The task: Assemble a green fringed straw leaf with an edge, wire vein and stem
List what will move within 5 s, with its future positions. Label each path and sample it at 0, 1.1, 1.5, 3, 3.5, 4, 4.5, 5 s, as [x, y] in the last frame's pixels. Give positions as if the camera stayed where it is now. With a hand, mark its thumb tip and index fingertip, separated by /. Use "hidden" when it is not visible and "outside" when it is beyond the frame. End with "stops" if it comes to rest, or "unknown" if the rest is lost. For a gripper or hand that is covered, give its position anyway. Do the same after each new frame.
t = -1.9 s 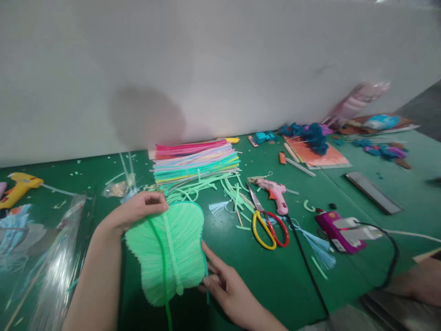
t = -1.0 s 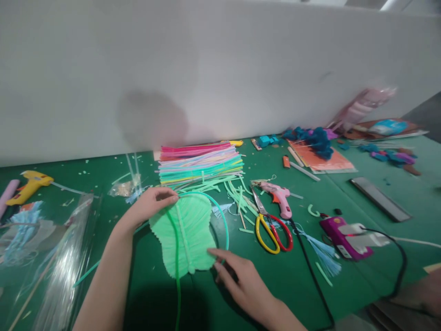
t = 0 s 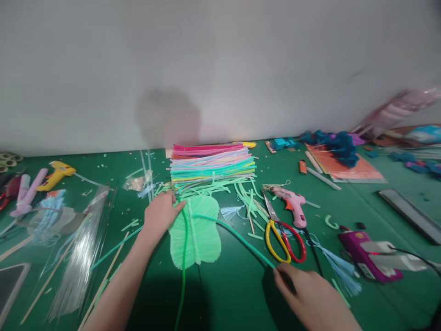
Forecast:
dark green pipe cleaner: [184, 265] [176, 262] [190, 258] [198, 250] [186, 240] [215, 196] [211, 210] [192, 248]
teal pipe cleaner: [236, 234] [220, 262] [188, 246] [218, 236] [186, 242] [217, 197] [213, 211] [248, 189]
left hand: [184, 202]/[176, 205] [193, 207]/[186, 204] [196, 189]/[194, 188] [201, 188]/[198, 192] [205, 187]/[206, 198] [211, 198]/[209, 211] [204, 214]/[203, 229] [175, 247]/[176, 249]
right hand: [277, 272]/[280, 283] [193, 204]/[191, 202] [199, 180]/[198, 186] [201, 175]/[198, 183] [210, 170]/[208, 174] [265, 151]/[264, 154] [260, 159]/[258, 162] [244, 136]/[246, 141]

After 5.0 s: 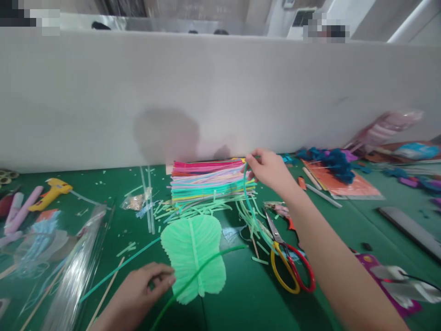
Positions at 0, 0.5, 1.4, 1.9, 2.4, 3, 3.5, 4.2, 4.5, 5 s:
dark green pipe cleaner: [193, 277] [193, 277] [193, 277] [193, 277] [193, 277] [207, 262] [210, 256] [206, 260] [207, 244] [211, 212]
teal pipe cleaner: [252, 213] [219, 179] stops
teal pipe cleaner: hidden hidden [179, 199] [189, 218] [215, 266] [239, 268] [220, 257] [217, 261] [214, 246] [213, 209]
left hand: [175, 276]/[176, 277] [176, 193]/[177, 191] [141, 207]/[141, 209] unknown
right hand: [245, 157]/[246, 161] [183, 181]/[176, 165] [197, 198]/[190, 189] [191, 201]/[184, 188] [216, 258]/[203, 246] [244, 217]/[232, 218] [222, 204]/[212, 207] [217, 205]/[210, 209] [213, 191]/[210, 197] [225, 160]/[224, 167]

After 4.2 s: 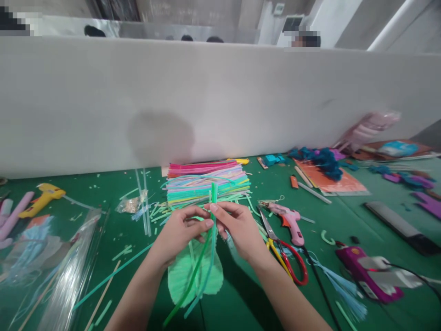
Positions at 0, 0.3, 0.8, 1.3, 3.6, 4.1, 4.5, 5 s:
dark green pipe cleaner: [201, 257] [202, 242] [205, 210] [196, 205] [183, 248] [184, 249] [174, 288] [183, 295]
teal pipe cleaner: [212, 259] [208, 245] [207, 209] [198, 203] [185, 252] [188, 253] [266, 235] [263, 243]
left hand: [213, 222]/[211, 220] [214, 213]/[214, 212] [207, 206]/[209, 221] [197, 205]/[200, 219] [142, 297]/[146, 320] [141, 295]/[154, 304] unknown
right hand: [211, 205]/[204, 209] [207, 192]/[205, 197] [217, 161]/[217, 168] [217, 154]/[215, 161] [235, 191]/[241, 194] [229, 186]/[233, 190] [228, 186]/[227, 191] [211, 230]/[212, 231]

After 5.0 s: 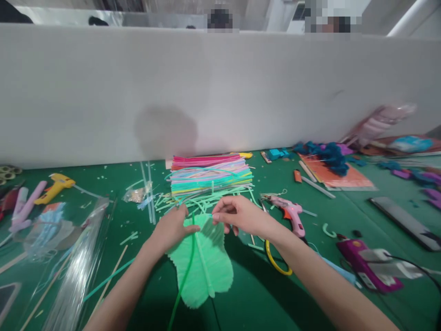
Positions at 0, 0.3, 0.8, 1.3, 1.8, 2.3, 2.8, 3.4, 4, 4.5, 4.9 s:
light green fringed leaf: [202, 258] [209, 252] [216, 258] [212, 259] [214, 262] [215, 259] [215, 258] [214, 258] [212, 261] [208, 261] [207, 261]
dark green pipe cleaner: [186, 274] [195, 259] [188, 245] [178, 252] [182, 258] [189, 258] [191, 258] [194, 256] [193, 259] [195, 260] [200, 261]
teal pipe cleaner: [263, 230] [259, 221] [253, 228] [248, 225] [253, 228] [255, 225] [255, 224] [254, 223] [252, 220] [251, 221] [246, 225]
left hand: [197, 228]/[189, 217] [203, 220]/[202, 215] [181, 205]/[184, 206] [210, 223]/[209, 219] [210, 223]/[210, 224] [210, 222]/[213, 216] [209, 222]/[214, 219] [208, 222]/[209, 216] [207, 222]/[203, 228] [203, 223]/[198, 228] [200, 222]/[195, 226]
right hand: [213, 218]/[215, 218] [212, 200]/[210, 202] [216, 213]/[216, 217] [213, 213]/[209, 217] [219, 216]/[214, 222] [222, 216]/[214, 222] [221, 215]/[216, 221] [223, 213]/[218, 221] [223, 216]/[217, 218] [234, 214]/[222, 216] [244, 225]/[233, 215]

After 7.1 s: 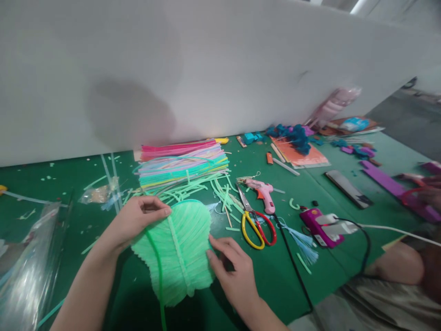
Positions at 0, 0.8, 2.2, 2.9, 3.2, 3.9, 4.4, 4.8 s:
teal pipe cleaner: [210, 227] [218, 224] [220, 205] [218, 213] [216, 211] [216, 218] [219, 225] [214, 228]
right hand: [211, 254]/[205, 241] [226, 244]/[222, 231] [173, 208]/[172, 207] [195, 202]/[194, 202] [201, 204]/[194, 202] [212, 215]/[208, 207] [214, 227]/[211, 214] [212, 237]/[211, 217]

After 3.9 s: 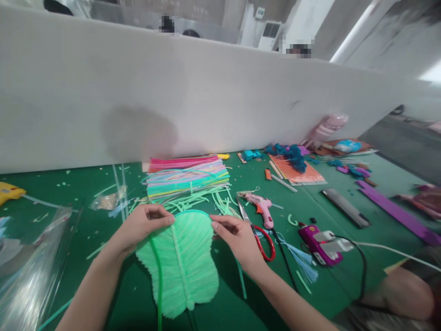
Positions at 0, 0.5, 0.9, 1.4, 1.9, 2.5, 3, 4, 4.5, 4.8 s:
dark green pipe cleaner: [160, 276] [161, 273] [162, 273] [161, 276] [160, 286] [160, 286] [160, 287] [159, 290] stops
teal pipe cleaner: [217, 228] [219, 235] [214, 238] [213, 240] [211, 240] [211, 239] [211, 239] [209, 244] stops
right hand: [213, 224]/[209, 217] [214, 236]/[212, 224] [212, 246]/[212, 227] [212, 258]/[209, 243] [213, 267]/[208, 250] [213, 271]/[208, 256] [217, 278]/[208, 257] [211, 320]/[205, 258] [205, 317]/[205, 257] [207, 315]/[208, 257]

